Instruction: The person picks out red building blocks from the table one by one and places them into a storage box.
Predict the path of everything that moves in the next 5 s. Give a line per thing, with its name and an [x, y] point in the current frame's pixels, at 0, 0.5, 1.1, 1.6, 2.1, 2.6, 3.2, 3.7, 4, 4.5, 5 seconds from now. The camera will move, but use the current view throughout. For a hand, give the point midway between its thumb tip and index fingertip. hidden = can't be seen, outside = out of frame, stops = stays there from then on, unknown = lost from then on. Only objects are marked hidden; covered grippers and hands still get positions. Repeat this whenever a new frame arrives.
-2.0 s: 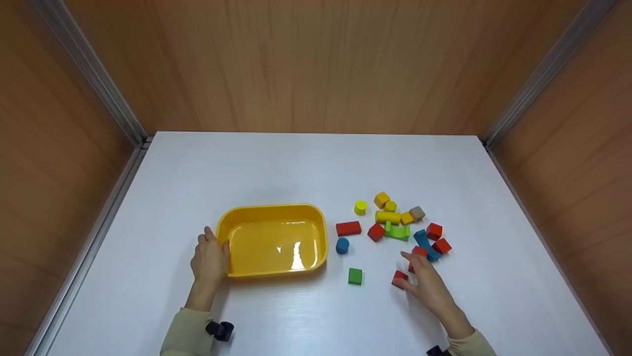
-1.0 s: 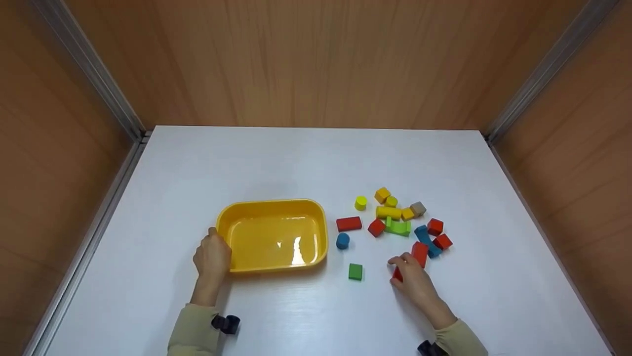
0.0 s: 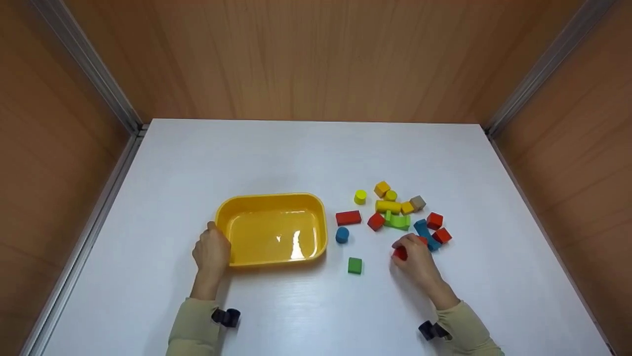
red cube block: [400, 254] [388, 243] [359, 230] [330, 226] [308, 229] [303, 236] [301, 242] [303, 242] stops
right hand: [388, 254] [375, 242] [346, 230] [317, 225] [296, 229] [293, 238] [294, 243] [294, 242] [292, 241] [294, 235] [321, 233]

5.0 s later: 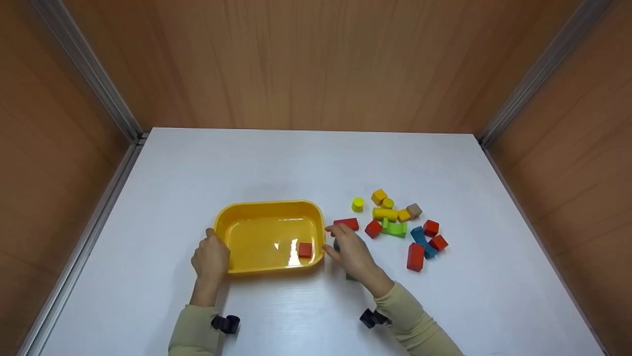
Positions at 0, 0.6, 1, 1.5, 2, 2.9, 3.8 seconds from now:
red rectangular block: [416, 257] [416, 257] [416, 257] [416, 257] [415, 253] [407, 249] [374, 229]
right hand: [319, 240] [365, 248] [393, 249] [407, 252] [410, 256] [406, 251] [371, 230]

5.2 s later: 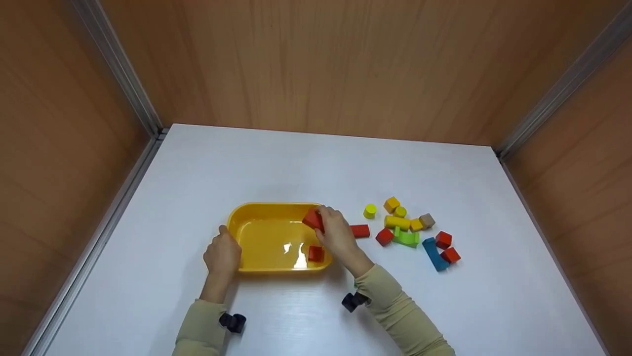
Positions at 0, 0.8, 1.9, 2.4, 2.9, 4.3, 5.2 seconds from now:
red rectangular block: [314, 221] [301, 224] [300, 226] [303, 226] stops
right hand: [310, 221] [300, 223] [301, 224] [304, 227] [306, 227] [350, 226] [349, 232]

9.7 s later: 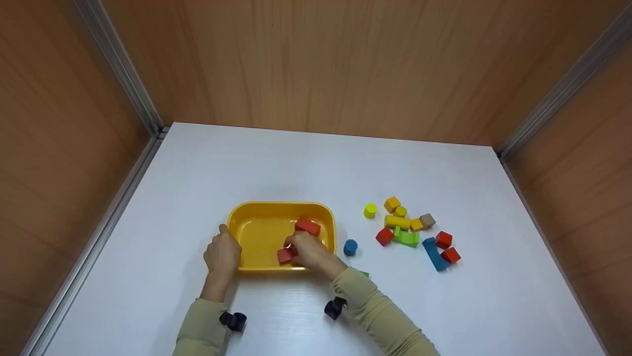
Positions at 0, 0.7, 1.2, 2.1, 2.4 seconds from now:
right hand: [283, 256] [289, 246] [308, 236] [362, 230] [377, 230]

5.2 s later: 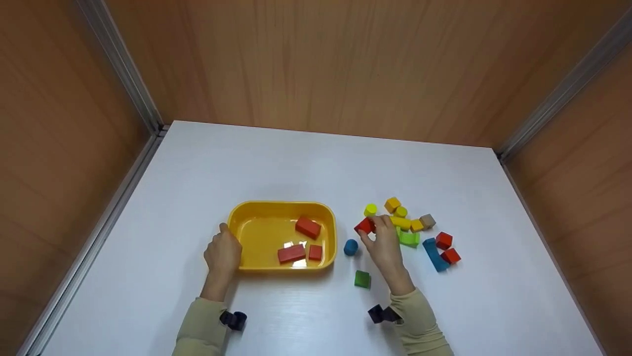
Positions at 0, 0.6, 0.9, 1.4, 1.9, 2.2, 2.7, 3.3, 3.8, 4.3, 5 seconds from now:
red cube block: [364, 227] [336, 224] [321, 224] [296, 228] [287, 232] [285, 235] stops
right hand: [358, 225] [329, 222] [313, 222] [289, 226] [280, 231] [280, 233] [280, 237] [280, 232] [296, 229] [326, 233] [368, 236]

